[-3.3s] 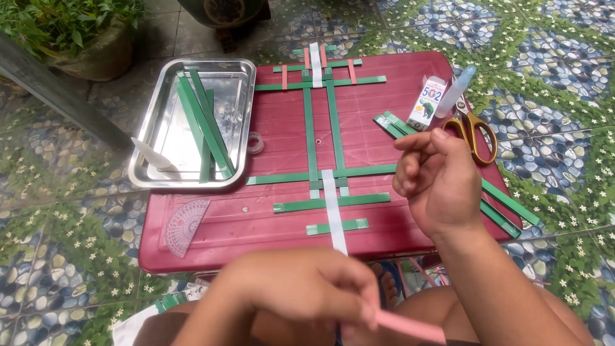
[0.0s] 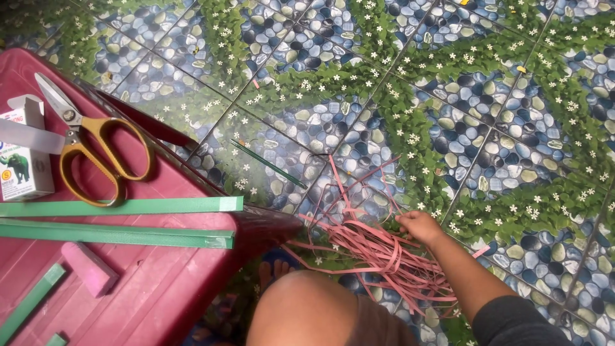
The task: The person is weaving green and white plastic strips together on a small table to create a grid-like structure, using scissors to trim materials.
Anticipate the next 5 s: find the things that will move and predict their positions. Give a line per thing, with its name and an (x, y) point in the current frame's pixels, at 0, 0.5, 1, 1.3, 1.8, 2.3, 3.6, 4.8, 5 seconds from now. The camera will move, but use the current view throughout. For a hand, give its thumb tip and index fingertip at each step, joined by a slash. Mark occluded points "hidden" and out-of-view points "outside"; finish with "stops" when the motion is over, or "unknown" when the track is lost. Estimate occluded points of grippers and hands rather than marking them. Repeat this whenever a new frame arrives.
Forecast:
yellow-handled scissors: (91, 142) (91, 142) (91, 142) (91, 142) (91, 142) (91, 142) (91, 142) (91, 142) (80, 130)
long pink plastic strip: (396, 207) (410, 196) (383, 278) outside outside outside outside outside outside
right hand: (397, 220)/(401, 220) (424, 218)/(410, 226) (435, 331)/(420, 340) outside outside outside outside (148, 316)/(119, 285) (57, 191)/(94, 167)

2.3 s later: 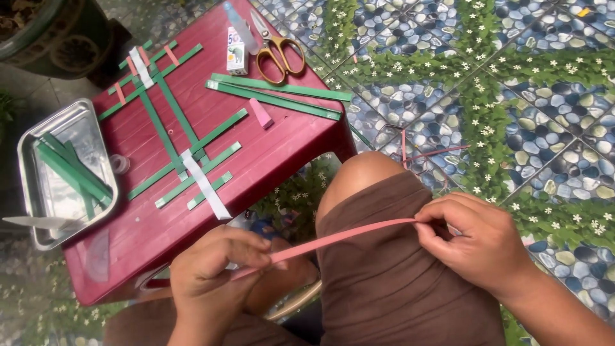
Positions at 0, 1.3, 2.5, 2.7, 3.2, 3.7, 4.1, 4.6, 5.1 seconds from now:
yellow-handled scissors: (274, 48) (274, 48) (274, 48) (270, 44) (307, 44) (367, 162) (431, 289) (422, 280) (423, 283)
long pink plastic strip: (332, 238) (343, 222) (345, 222) (342, 226) (341, 229) (345, 228) (347, 239) stops
left hand: (280, 262)/(267, 267) (238, 243)/(227, 240) (346, 229)/(347, 227) (346, 232)/(349, 231) (345, 232)/(344, 240) (349, 231)/(349, 241) (353, 242)/(351, 249) stops
right hand: (420, 219)/(422, 221) (441, 212)/(435, 206) (313, 110)/(298, 100) (272, 61)/(287, 55) (292, 47)/(306, 48) unknown

